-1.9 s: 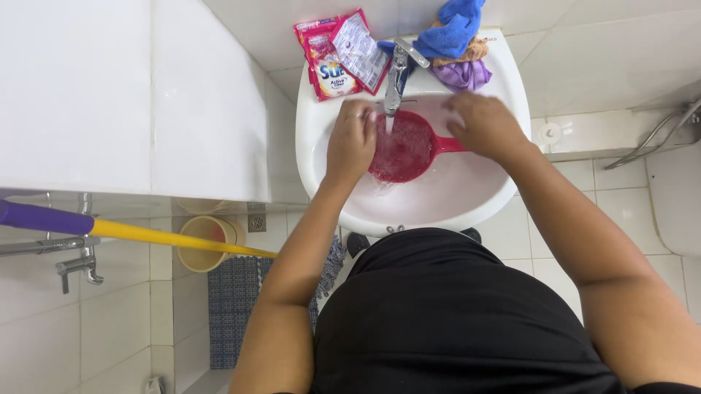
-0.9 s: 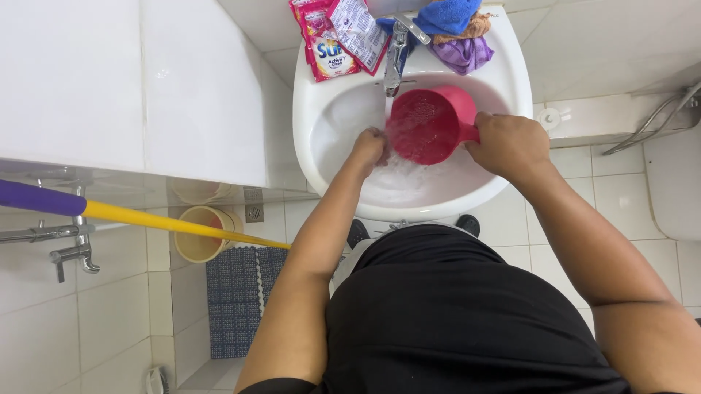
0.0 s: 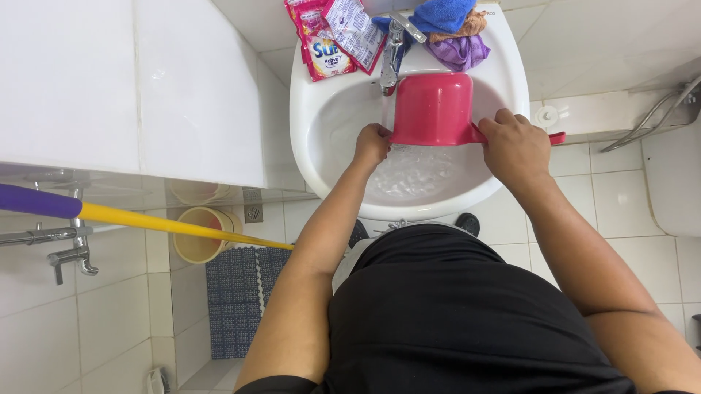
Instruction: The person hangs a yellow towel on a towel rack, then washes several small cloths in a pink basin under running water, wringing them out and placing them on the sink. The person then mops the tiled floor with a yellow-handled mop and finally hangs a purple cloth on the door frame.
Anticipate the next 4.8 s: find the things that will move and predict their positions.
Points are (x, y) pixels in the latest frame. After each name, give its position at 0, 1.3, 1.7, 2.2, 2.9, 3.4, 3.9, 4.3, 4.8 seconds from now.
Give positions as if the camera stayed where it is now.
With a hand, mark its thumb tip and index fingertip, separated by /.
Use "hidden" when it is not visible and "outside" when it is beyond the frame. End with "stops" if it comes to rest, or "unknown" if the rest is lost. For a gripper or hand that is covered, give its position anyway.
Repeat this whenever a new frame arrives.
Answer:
pink plastic water dipper: (434, 111) (479, 96) (472, 107) (470, 104) (476, 99) (468, 98) (471, 99) (431, 128) (398, 120)
chrome faucet lever: (410, 27) (410, 27) (407, 15) (401, 18) (396, 24) stops
left hand: (389, 136)/(389, 137) (377, 77)/(372, 52) (415, 57)/(418, 36) (389, 49)/(396, 47) (371, 87)/(378, 68) (355, 107)/(357, 96) (367, 109)/(368, 101) (382, 106)/(387, 100) (361, 121)/(360, 99)
right hand: (490, 139)/(486, 135) (526, 127)/(554, 115) (512, 138)/(539, 129) (512, 135)/(528, 111) (516, 131)/(534, 108) (513, 129)/(527, 104) (515, 131)/(529, 106) (479, 141)/(491, 119) (440, 123)/(440, 78)

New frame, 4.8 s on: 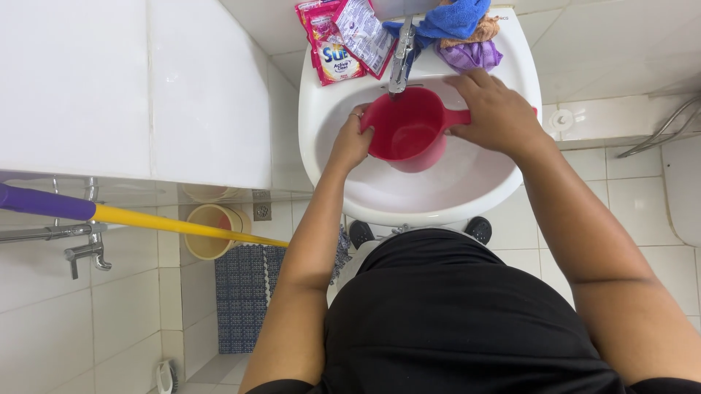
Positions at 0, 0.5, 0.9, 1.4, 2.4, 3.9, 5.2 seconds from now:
pink plastic water dipper: (406, 128) (403, 126) (402, 120) (408, 125) (430, 136) (403, 135) (403, 135)
blue cloth: (453, 19) (453, 19) (453, 19) (452, 21) (417, 103) (384, 148) hidden
purple striped cloth: (471, 56) (471, 56) (471, 56) (453, 62) (436, 142) (407, 149) (407, 149)
orange cloth: (483, 30) (483, 30) (483, 30) (462, 63) (426, 120) (400, 143) hidden
yellow-handled mop: (177, 227) (177, 227) (177, 227) (177, 227) (177, 227) (177, 227) (265, 292)
left hand: (370, 127)/(369, 105) (366, 127)/(362, 100) (366, 124)/(364, 98) (371, 129)/(367, 103) (393, 126)/(388, 101) (388, 191)/(373, 166) (293, 328)/(266, 312)
right hand: (449, 132)/(450, 86) (391, 75)/(391, 57) (422, 53)/(420, 48) (448, 65)/(466, 4) (436, 124)/(421, 101) (470, 190)/(455, 173) (268, 267)/(279, 269)

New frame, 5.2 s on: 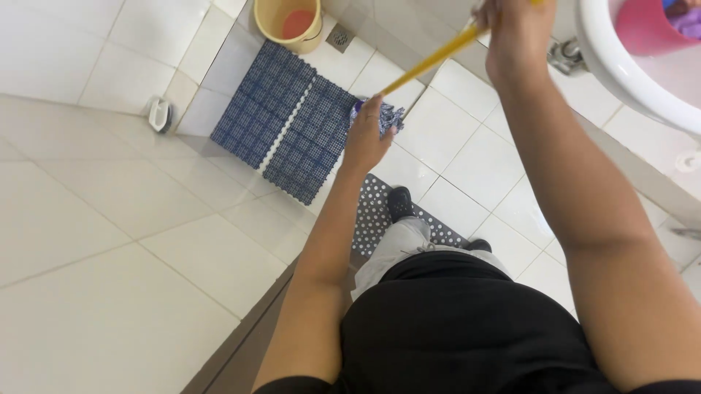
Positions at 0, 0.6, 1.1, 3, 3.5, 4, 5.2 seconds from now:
yellow-handled mop: (455, 46) (673, 318) (690, 364) (660, 354) (687, 384) (646, 341) outside
left hand: (396, 128)/(381, 92) (621, 305)/(604, 283) outside (652, 377)/(655, 372) outside (644, 350)/(632, 349) (442, 17)/(429, 13)
right hand: (514, 6)/(522, 19) outside outside unknown

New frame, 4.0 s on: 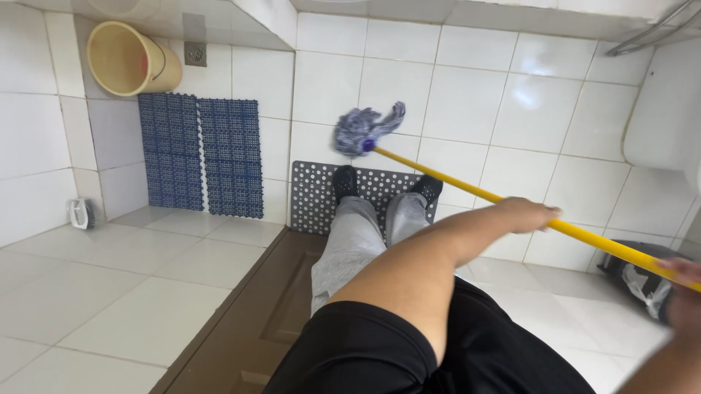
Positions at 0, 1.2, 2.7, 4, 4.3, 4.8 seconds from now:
yellow-handled mop: (526, 212) outside outside stops
left hand: (558, 214)/(555, 216) (148, 8)/(142, 10) outside outside outside outside
right hand: outside/(682, 287) outside outside outside outside outside

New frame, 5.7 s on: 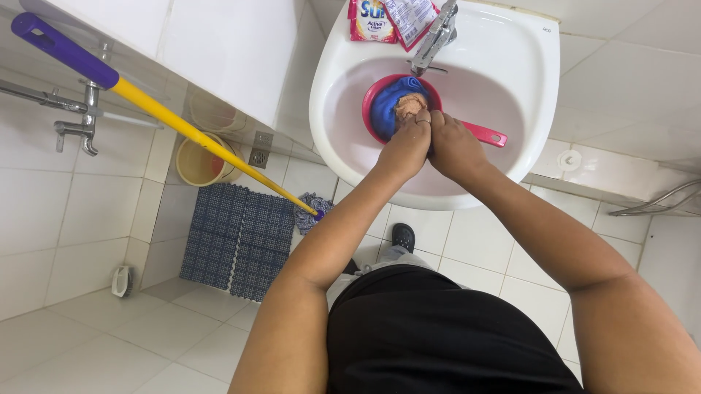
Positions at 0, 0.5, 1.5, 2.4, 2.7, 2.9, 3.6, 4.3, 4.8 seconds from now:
purple striped cloth: (426, 133) (429, 143) (437, 123) (443, 118) (450, 125) (447, 126) (433, 128) (436, 123) (419, 97)
left hand: (420, 138)/(424, 122) (429, 144)/(423, 134) (423, 114)/(424, 110) (433, 130)/(431, 104) (438, 116)/(444, 107) (430, 111)/(435, 105) (440, 147)/(440, 136) (422, 125)/(420, 113) (426, 131)/(401, 81)
right hand: (430, 149)/(433, 123) (434, 141)/(430, 123) (432, 131)/(440, 119) (434, 141)/(436, 104) (431, 148)/(436, 137) (433, 128)/(444, 126) (441, 125)/(440, 121) (437, 142)/(431, 104) (427, 114)/(425, 78)

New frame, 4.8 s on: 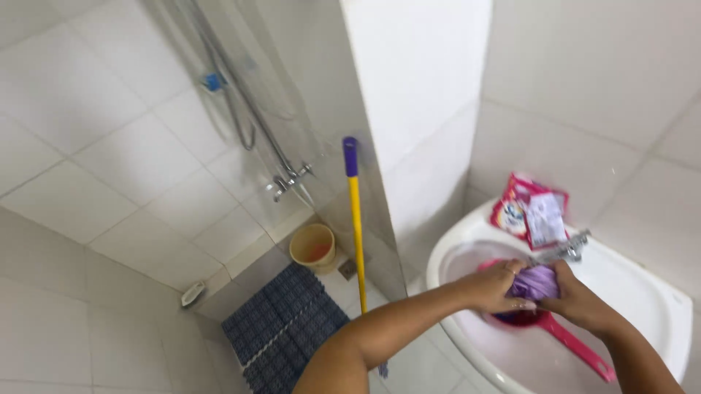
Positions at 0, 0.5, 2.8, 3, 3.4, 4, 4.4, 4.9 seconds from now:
purple striped cloth: (535, 283) (392, 263) hidden hidden hidden hidden hidden hidden
left hand: (533, 309)/(524, 265) (381, 265)/(365, 258) unknown
right hand: (537, 301)/(543, 274) (403, 246)/(400, 233) unknown

